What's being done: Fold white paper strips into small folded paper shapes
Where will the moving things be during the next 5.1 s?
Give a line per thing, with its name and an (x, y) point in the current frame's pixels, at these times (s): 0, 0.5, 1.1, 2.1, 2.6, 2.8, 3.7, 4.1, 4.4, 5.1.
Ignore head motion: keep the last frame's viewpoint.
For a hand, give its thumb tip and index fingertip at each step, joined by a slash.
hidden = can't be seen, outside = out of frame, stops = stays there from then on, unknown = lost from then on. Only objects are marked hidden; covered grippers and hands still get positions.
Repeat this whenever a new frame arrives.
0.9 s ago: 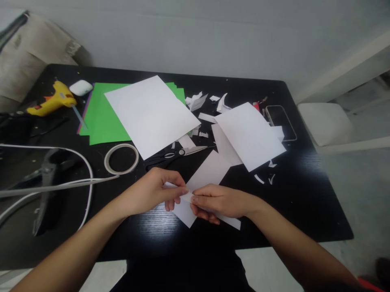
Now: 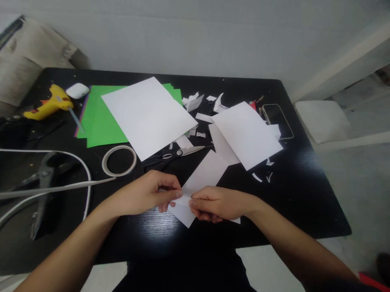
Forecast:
white paper strip: (191, 202) (189, 204) (188, 205) (186, 209) (187, 209) (186, 208) (175, 195) (178, 190) (181, 188) (185, 183)
left hand: (185, 194)/(179, 202) (186, 198)/(181, 206) (187, 199)/(181, 208) (180, 206)/(171, 213) (183, 205)/(176, 212) (179, 205)/(171, 212) (177, 190)/(172, 196) (184, 181)/(178, 190) (187, 180)/(182, 188) (188, 178)/(186, 183)
right hand: (184, 205)/(200, 218) (185, 207)/(198, 221) (183, 204)/(195, 222) (187, 211)/(199, 227) (188, 209)/(198, 227) (189, 209)/(198, 227) (192, 184)/(197, 184) (196, 174)/(199, 172) (190, 182)/(190, 190) (189, 180)/(190, 189)

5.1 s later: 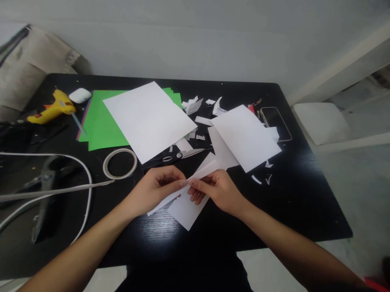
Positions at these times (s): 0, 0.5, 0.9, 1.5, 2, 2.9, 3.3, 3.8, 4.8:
white paper strip: (185, 186) (186, 184) (186, 184) (185, 185) (185, 185) (182, 191) (175, 198) (174, 198) (186, 186)
right hand: (188, 182)/(190, 191) (188, 184)/(187, 191) (188, 182)/(192, 183) (190, 182)/(192, 183) (191, 179)/(192, 180) (196, 170)/(197, 177) (191, 177)/(193, 180) (196, 170)/(196, 175) (188, 182)/(190, 182)

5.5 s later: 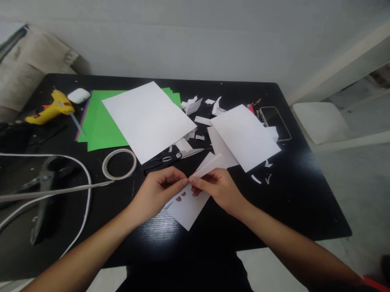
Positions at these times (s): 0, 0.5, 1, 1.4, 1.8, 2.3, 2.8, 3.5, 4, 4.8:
white paper strip: (191, 178) (194, 176) (199, 174) (201, 172) (203, 171) (203, 173) (203, 173) (203, 173) (202, 171) (199, 172)
right hand: (187, 183)/(189, 182) (190, 178)/(190, 178) (191, 178)/(191, 180) (192, 175)/(194, 175) (193, 173)/(195, 174) (190, 180)/(190, 181) (189, 181)/(189, 183) (191, 180)/(191, 181) (202, 166)/(202, 167) (195, 171)/(195, 172)

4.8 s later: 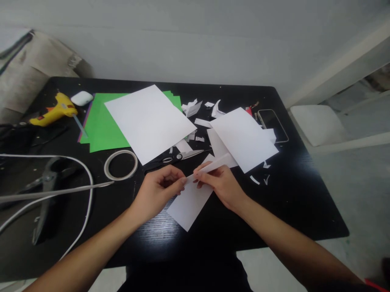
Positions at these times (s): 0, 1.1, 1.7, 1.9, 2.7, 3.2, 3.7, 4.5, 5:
white paper strip: (199, 173) (202, 167) (207, 169) (214, 160) (208, 168) (203, 174) (198, 175) stops
right hand: (195, 172)/(195, 173) (223, 145)/(225, 146) (195, 172)/(197, 173) (209, 157)/(210, 158) (194, 174)/(197, 172) (191, 181)/(195, 173) (207, 161)/(209, 155) (209, 164)/(213, 156) (199, 173)/(201, 165)

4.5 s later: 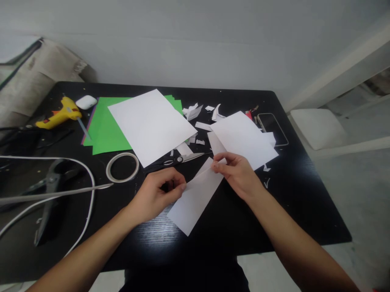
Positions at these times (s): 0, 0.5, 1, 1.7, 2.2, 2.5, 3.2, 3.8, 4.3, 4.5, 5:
white paper strip: (197, 178) (199, 177) (196, 182) (211, 163) (196, 180) (194, 185) (195, 183) (193, 180) (198, 177) (210, 164) (211, 162)
left hand: (184, 185)/(184, 190) (187, 186)/(186, 190) (187, 187)/(186, 191) (177, 177)/(175, 182) (179, 175)/(182, 174) (188, 187)/(187, 191) (184, 187)/(184, 192) (184, 184)/(182, 190) (185, 185)/(183, 190) (180, 182)/(179, 186) (172, 174)/(170, 180)
right hand: (209, 167)/(213, 159) (199, 175)/(202, 168) (192, 183)/(196, 175) (219, 152)/(223, 148) (200, 172)/(204, 165) (190, 187)/(195, 176) (205, 173)/(211, 164) (205, 168)/(206, 158) (199, 173)/(206, 167) (217, 155)/(222, 149) (218, 153)/(222, 148)

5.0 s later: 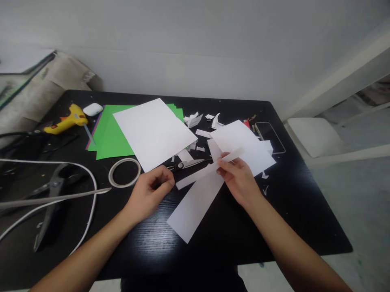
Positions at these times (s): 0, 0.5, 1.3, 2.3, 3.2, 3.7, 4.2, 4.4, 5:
white paper strip: (210, 169) (195, 189) (192, 181) (191, 196) (199, 185) (200, 187) (200, 191) (199, 190) (195, 187)
left hand: (172, 179)/(171, 186) (192, 198)/(192, 192) (187, 190)/(185, 185) (198, 199)/(193, 197) (199, 207)/(192, 203) (195, 209)/(189, 172) (196, 222)/(200, 209) (188, 235)/(200, 207) (191, 198)/(189, 201)
right hand: (217, 160)/(221, 155) (194, 188)/(196, 181) (194, 185)/(195, 181) (200, 177)/(198, 183) (203, 174)/(199, 171) (208, 166)/(206, 165) (212, 162)/(208, 159) (210, 164)/(206, 159) (200, 177)/(201, 176)

